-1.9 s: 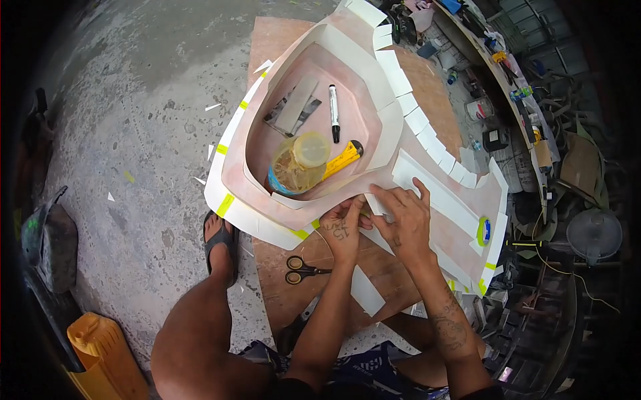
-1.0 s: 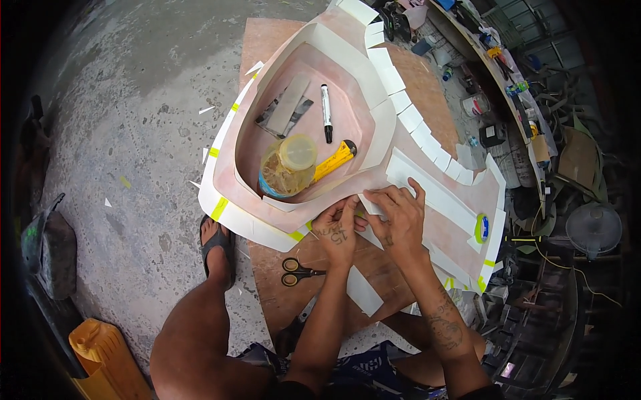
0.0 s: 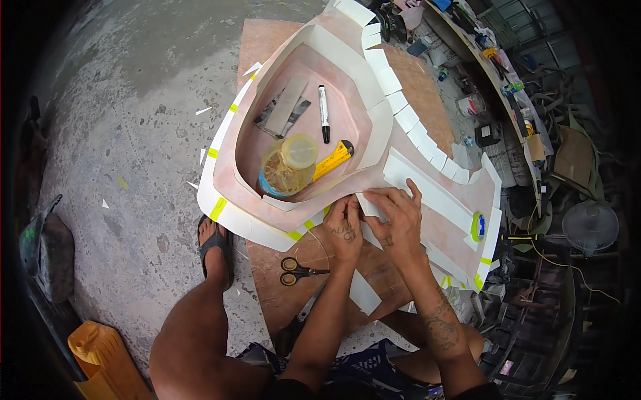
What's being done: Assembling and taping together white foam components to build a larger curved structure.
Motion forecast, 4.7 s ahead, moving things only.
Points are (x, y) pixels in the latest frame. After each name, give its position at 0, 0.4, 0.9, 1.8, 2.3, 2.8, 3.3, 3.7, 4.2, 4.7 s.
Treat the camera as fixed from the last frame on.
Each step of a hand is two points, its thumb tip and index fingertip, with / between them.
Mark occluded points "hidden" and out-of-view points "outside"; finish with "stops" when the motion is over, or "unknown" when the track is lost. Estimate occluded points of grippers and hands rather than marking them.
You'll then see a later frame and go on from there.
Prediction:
left hand: (350, 199)/(355, 198) (352, 201)/(357, 201) (351, 197)/(358, 200) (350, 198)/(356, 198) (350, 196)/(357, 197) (348, 196)/(355, 200) (332, 211)/(336, 216) (289, 261)/(284, 247) (294, 294)/(283, 278) (293, 325)/(286, 306)
right hand: (370, 213)/(371, 195) (370, 222)/(370, 199) (370, 221)/(370, 199) (370, 222)/(366, 193) (370, 220)/(359, 192) (372, 221)/(368, 193) (362, 230)/(374, 194) (353, 225)/(363, 191) (352, 223)/(357, 193) (358, 220)/(362, 191)

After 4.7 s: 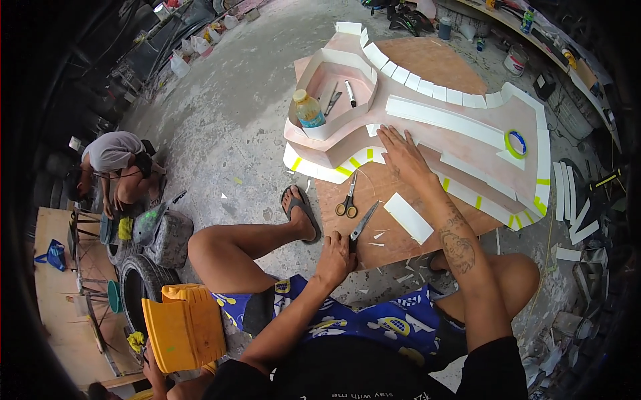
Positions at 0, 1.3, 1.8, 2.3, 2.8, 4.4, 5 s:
large black-handled scissors: (355, 235) (354, 237) (354, 237) (354, 236) (350, 242) (377, 181) (380, 172)
left hand: (353, 256)/(347, 237) (366, 137)/(370, 127) (338, 209)/(335, 197) (354, 248)/(349, 240) (346, 263)/(336, 255) (382, 187)/(377, 200) (382, 180)/(386, 186)
right hand: (387, 153)/(382, 131) (385, 137)/(383, 127) (381, 134)/(372, 144) (374, 128)/(373, 135) (377, 126)/(374, 134) (377, 131)/(376, 136) (377, 132)/(376, 136)

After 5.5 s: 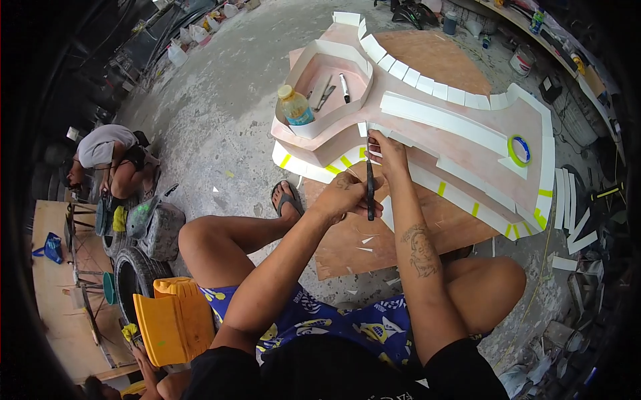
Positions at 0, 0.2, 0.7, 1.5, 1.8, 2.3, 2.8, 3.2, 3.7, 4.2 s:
large black-handled scissors: (370, 176) (369, 176) (373, 177) (372, 176) (371, 176) (364, 199) (351, 238) stops
left hand: (372, 183)/(376, 186) (375, 181)/(374, 187) (374, 184)/(379, 187) (383, 180)/(377, 191) (383, 180)/(376, 191) (363, 216)/(365, 217) (351, 259)/(341, 256) (349, 245)/(342, 245) (328, 209)/(330, 212) (338, 158)/(341, 145)
right hand: (369, 130)/(370, 134) (370, 129)/(370, 133) (370, 130)/(370, 133) (370, 129)/(370, 132) (370, 130)/(370, 132) (371, 128)/(371, 133) (370, 129)/(372, 131) (389, 123)/(379, 139) (393, 141)/(387, 150) (397, 224)/(408, 208)

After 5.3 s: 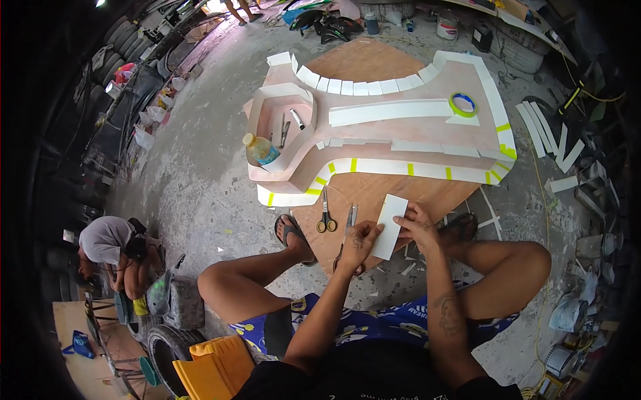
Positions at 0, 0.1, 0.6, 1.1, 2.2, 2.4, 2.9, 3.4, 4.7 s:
large black-handled scissors: (351, 226) (351, 226) (351, 226) (347, 245) (313, 248) (323, 249) (326, 249) (336, 236) (337, 238)
rectangular white foam strip: (390, 227) (378, 229) (348, 214) (407, 228) (373, 234) (367, 245) (376, 241) (377, 209) (377, 209)
small white foam square: hidden hidden hidden hidden hidden hidden hidden (407, 201) (429, 235)
left hand: (381, 226)/(380, 230) (368, 225)/(367, 229) (330, 212)/(332, 217) (353, 268)/(338, 259) (293, 272)/(293, 255) (300, 269)/(301, 254) (300, 266)/(300, 257) (327, 257)/(323, 253) (427, 224)/(417, 223)
right hand: (395, 217)/(399, 205) (386, 218)/(388, 210) (368, 197)/(367, 200) (413, 226)/(413, 211) (382, 238)/(377, 210) (377, 246)/(370, 218) (383, 242)/(380, 215) (411, 206)/(421, 197) (429, 231)/(433, 230)

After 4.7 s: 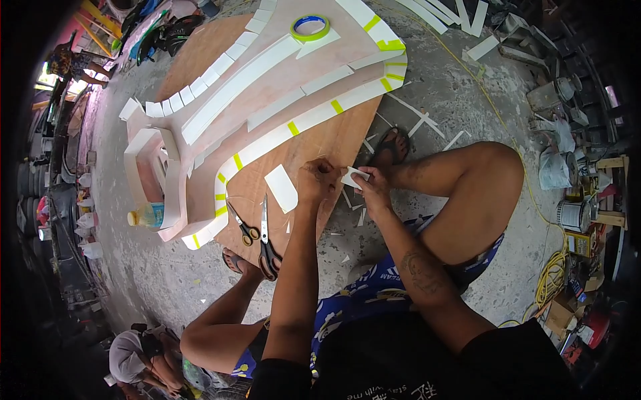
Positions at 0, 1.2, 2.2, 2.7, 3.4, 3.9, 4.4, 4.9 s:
small white foam square: (355, 178) (347, 176) (345, 181) (311, 225) (257, 271) (261, 284) (280, 284) (283, 281)
left hand: (344, 170)/(333, 176) (340, 171)/(333, 174) (334, 181)/(333, 174) (308, 235)/(299, 224) (261, 279)/(247, 272) (258, 296)/(250, 285) (281, 296)/(274, 288) (271, 290)/(266, 284)
right hand: (353, 174)/(359, 169) (349, 172)/(351, 173) (348, 167)/(353, 167) (318, 218)/(315, 209) (275, 268)/(253, 264) (282, 275)/(257, 274) (300, 280)/(277, 278) (305, 271)/(277, 273)

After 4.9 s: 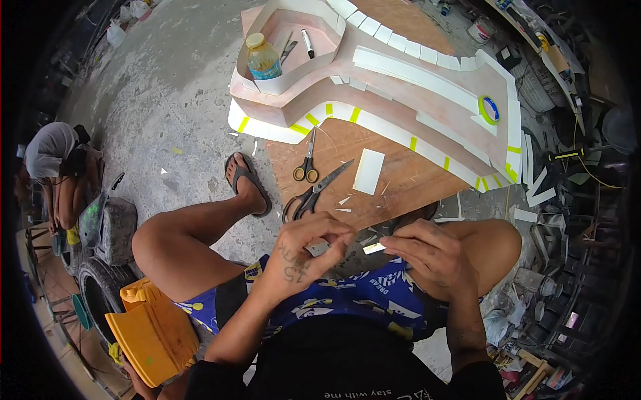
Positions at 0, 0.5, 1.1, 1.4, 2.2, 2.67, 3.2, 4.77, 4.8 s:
small white foam square: (374, 248) (377, 246) (387, 236) (385, 243) (354, 143) (331, 103) stops
left hand: (351, 245)/(352, 236) (363, 246)/(361, 241) (344, 237)/(351, 219) (365, 245)/(376, 227) (338, 141)/(340, 135) (322, 104)/(321, 101) (324, 101)/(325, 101) stops
right hand: (398, 254)/(388, 239) (393, 259)/(383, 243) (401, 243)/(400, 225) (401, 239)/(399, 225) (355, 133)/(361, 120) (342, 105)/(338, 107) (346, 100)/(339, 101) stops

